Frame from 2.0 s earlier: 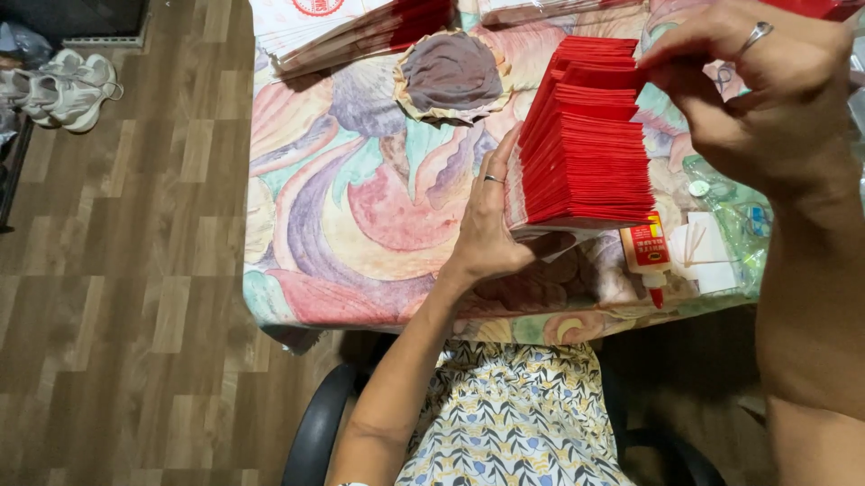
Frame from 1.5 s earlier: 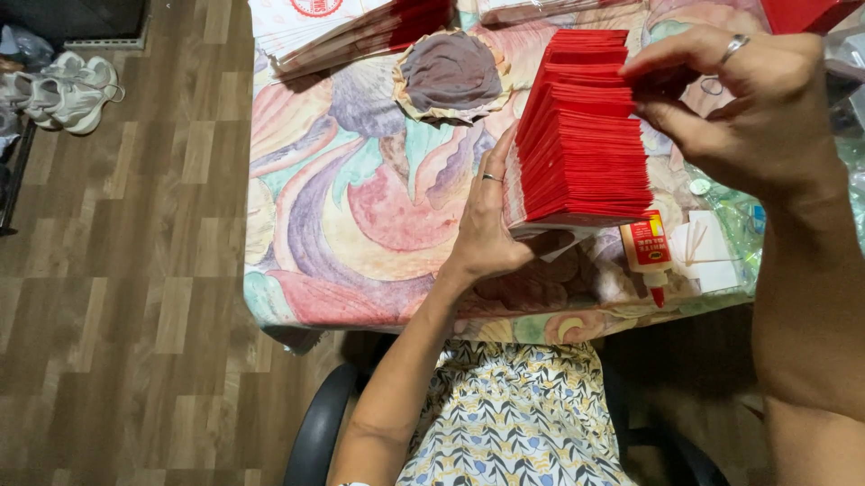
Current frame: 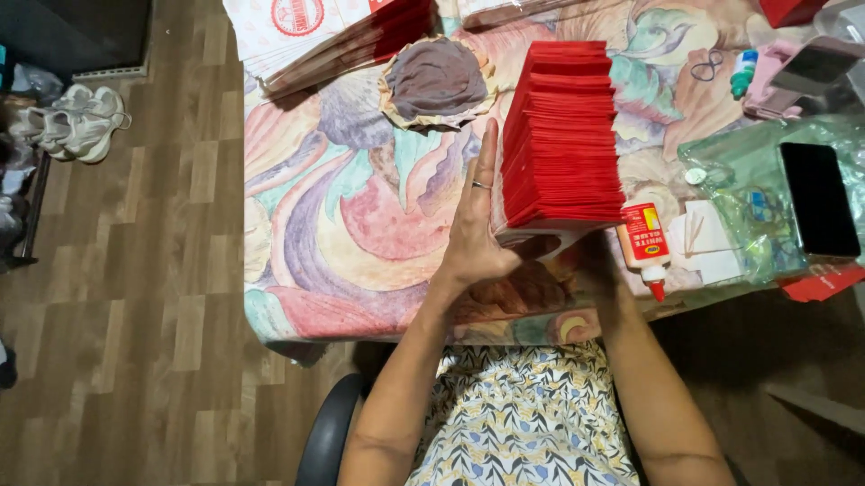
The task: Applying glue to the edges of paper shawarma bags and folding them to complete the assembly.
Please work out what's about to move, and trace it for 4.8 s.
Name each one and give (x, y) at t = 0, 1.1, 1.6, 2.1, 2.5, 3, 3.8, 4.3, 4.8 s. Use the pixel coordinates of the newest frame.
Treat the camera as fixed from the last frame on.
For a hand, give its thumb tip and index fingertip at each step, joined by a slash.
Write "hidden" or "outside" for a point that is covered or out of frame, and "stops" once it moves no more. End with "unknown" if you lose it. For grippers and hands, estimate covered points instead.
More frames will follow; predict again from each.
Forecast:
left hand: (557, 240)/(488, 118) (551, 231)/(480, 126) (552, 233)/(483, 126) (536, 234)/(480, 118) (541, 232)/(485, 132) (547, 241)/(486, 136) (547, 236)/(488, 133) (549, 239)/(485, 130) (553, 243)/(487, 132)
right hand: (645, 163)/(642, 74) (646, 45)/(649, 47) (598, 98)/(604, 85) (511, 260)/(541, 189) (638, 92)/(659, 37) (639, 43)/(635, 49) (618, 58)/(619, 60) (628, 51)/(620, 42) (600, 86)/(604, 53)

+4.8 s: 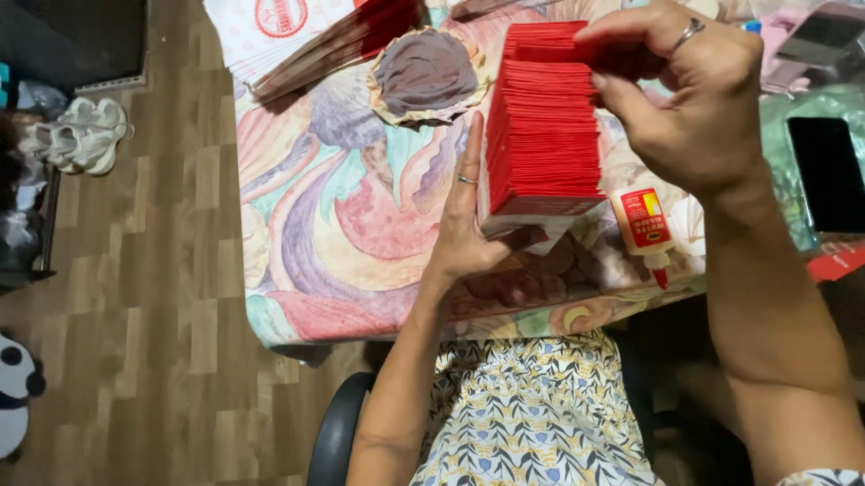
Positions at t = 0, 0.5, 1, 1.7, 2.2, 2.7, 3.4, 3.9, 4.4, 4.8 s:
thick stack of red and white shawarma bags: (543, 132) (514, 140) (517, 148) (495, 141) (498, 121) (506, 113) (507, 120) (518, 122) (530, 128) (533, 138)
small bunch of shawarma bags: hidden hidden hidden (631, 102) hidden hidden (614, 164) (758, 261) (548, 203) hidden
left hand: (546, 234)/(473, 124) (507, 234)/(502, 211) (496, 229)/(487, 217) (527, 225)/(519, 210) (531, 202)/(524, 180) (531, 185)/(510, 163) (527, 192)/(501, 152) (539, 197)/(504, 143) (529, 246)/(498, 145) (535, 242)/(500, 153)
right hand: (585, 69)/(586, 35) (581, 67)/(584, 37) (602, 59)/(603, 14) (668, 42)/(708, 61) unknown

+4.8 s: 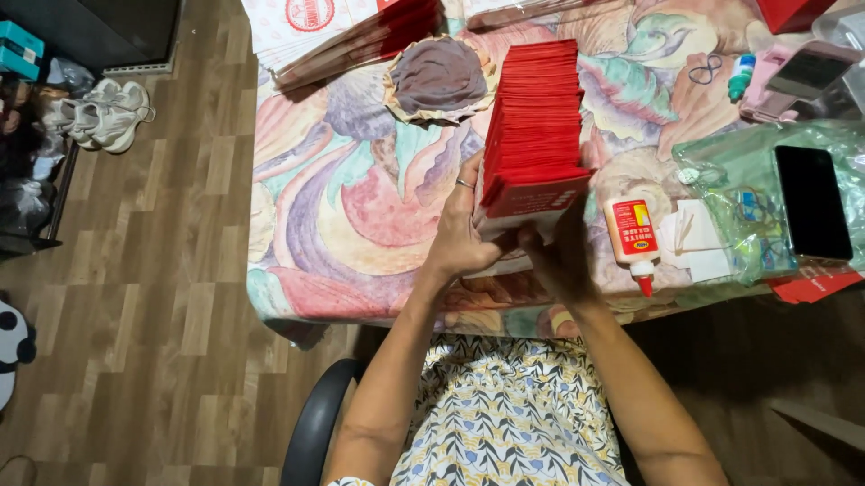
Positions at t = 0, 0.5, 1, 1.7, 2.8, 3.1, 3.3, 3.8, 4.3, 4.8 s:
thick stack of red and white shawarma bags: (534, 142) (535, 149) (524, 143) (539, 141) (594, 204) (574, 203) (560, 197) (523, 186) stops
red and white shawarma bag: hidden hidden hidden hidden hidden hidden hidden (627, 245) (623, 247) (604, 248)
left hand: (528, 239)/(502, 153) (517, 239)/(492, 153) (516, 222)/(487, 134) (511, 214)/(493, 167) (519, 248)/(530, 226) (514, 251)/(519, 227) (500, 238)/(507, 227) (493, 230)/(491, 227) (500, 224)/(494, 225) (521, 237)/(495, 213)
right hand: (524, 228)/(562, 168) (530, 229)/(574, 171) (509, 218)/(538, 168) (515, 217)/(520, 202) (725, 240)/(742, 207) (687, 243)/(726, 210) (671, 242)/(708, 216) (651, 245)/(676, 221) (656, 243)/(671, 224) (621, 237)/(644, 218)

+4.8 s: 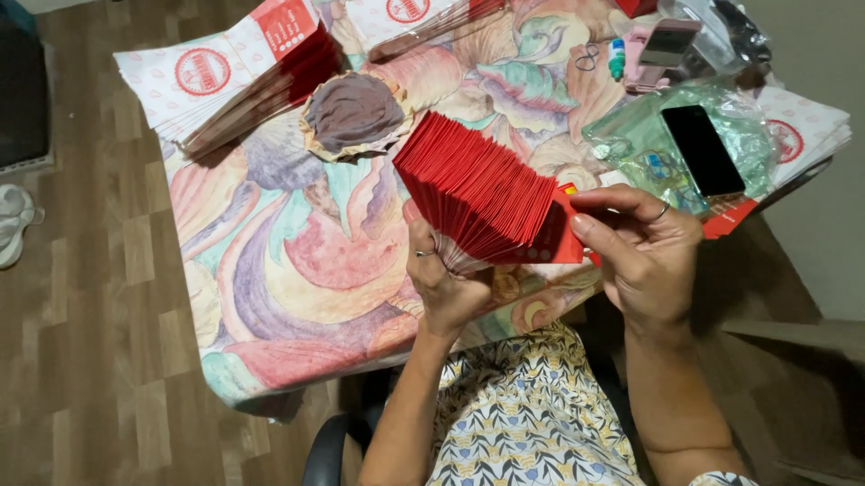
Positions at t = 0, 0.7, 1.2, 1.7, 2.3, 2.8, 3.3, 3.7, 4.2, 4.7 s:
thick stack of red and white shawarma bags: (473, 196) (485, 193) (408, 145) (298, 232) (289, 249) stops
red and white shawarma bag: (560, 232) (589, 214) (575, 173) (464, 159) (421, 203) (460, 198) (473, 189) stops
red and white shawarma bag: hidden hidden hidden hidden hidden (417, 222) (425, 221) (432, 219) (454, 215) (446, 212)
left hand: (482, 242)/(451, 226) (482, 248)/(444, 219) (341, 185)/(353, 169) (297, 248)/(313, 247) (451, 279)/(433, 254) (452, 279)/(417, 254) (448, 277)/(412, 256) (440, 279)/(403, 257) (431, 290)/(399, 265) (437, 283)/(418, 273)
right hand: (573, 219)/(588, 197) (645, 202)/(649, 180) (648, 133)/(649, 107) (524, 225)/(539, 210) (503, 273)/(509, 257) (523, 262)/(527, 257) (520, 260)/(522, 255) (482, 274)/(491, 256) (492, 265)/(501, 252) (481, 273)/(493, 246)

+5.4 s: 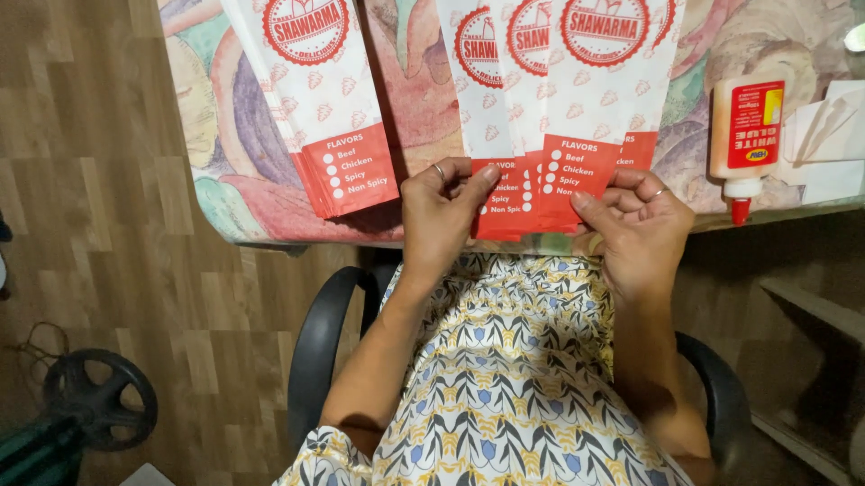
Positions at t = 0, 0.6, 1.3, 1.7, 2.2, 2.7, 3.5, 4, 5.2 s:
thick stack of red and white shawarma bags: (316, 81) (316, 81) (316, 81) (316, 81) (316, 81) (314, 82) (283, 26) (243, 22) (245, 18)
red and white shawarma bag: (597, 78) (616, 79) (621, 83) (633, 78) (721, 62) (720, 49) (700, 51) (716, 50) (597, 53)
red and white shawarma bag: (527, 84) (549, 80) (549, 81) (561, 77) (641, 68) (646, 51) (632, 54) (640, 54) hidden
red and white shawarma bag: (480, 88) (497, 94) (494, 89) (499, 83) (568, 80) (524, 81) stops
red and white shawarma bag: hidden hidden (438, 79) (440, 77) (492, 77) (486, 83) (486, 83) (486, 83) (410, 84)
red and white shawarma bag: hidden hidden hidden hidden (436, 79) (431, 84) (431, 84) (431, 84) (355, 74)
left hand: (494, 171)/(487, 176) (480, 170)/(463, 144) (438, 162)/(443, 123) (532, 189)/(516, 139) (528, 184)/(511, 145) (319, 111)/(256, 102) (296, 83)/(216, 41) (250, 48)/(179, 12) (377, 140)/(347, 99)
right hand: (579, 195)/(602, 177) (586, 188)/(608, 176) (583, 193)/(600, 181) (600, 186)/(615, 181) (669, 178)/(699, 175) (670, 172)/(707, 171) (653, 178)/(675, 177) (660, 174)/(686, 176) (612, 167)/(637, 155)

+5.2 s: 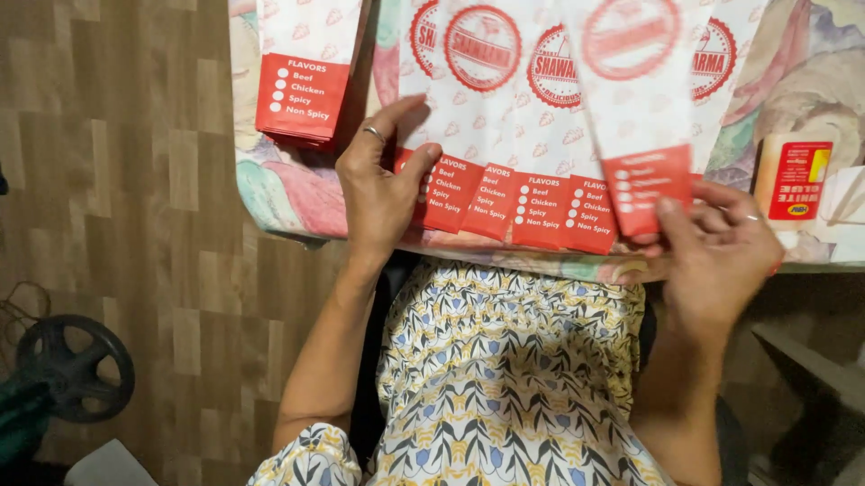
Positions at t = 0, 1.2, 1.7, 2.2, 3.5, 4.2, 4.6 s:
white glue bottle with red cap: (793, 184) (809, 181) outside outside (804, 275) outside (795, 267)
red and white shawarma bag: (716, 81) (716, 81) (716, 81) (716, 81) (716, 81) (710, 113) (714, 114)
red and white shawarma bag: (638, 84) (718, 113) stops
left hand: (435, 144)/(415, 99) (687, 225)/(710, 189) (711, 224)/(734, 188) (716, 237)/(748, 188) (730, 268)/(750, 189) (704, 208)/(712, 195) (664, 243)/(693, 207)
right hand: (661, 200)/(687, 192) (793, 175)/(848, 169) outside outside (802, 278)/(856, 280) outside (795, 272)/(848, 269)

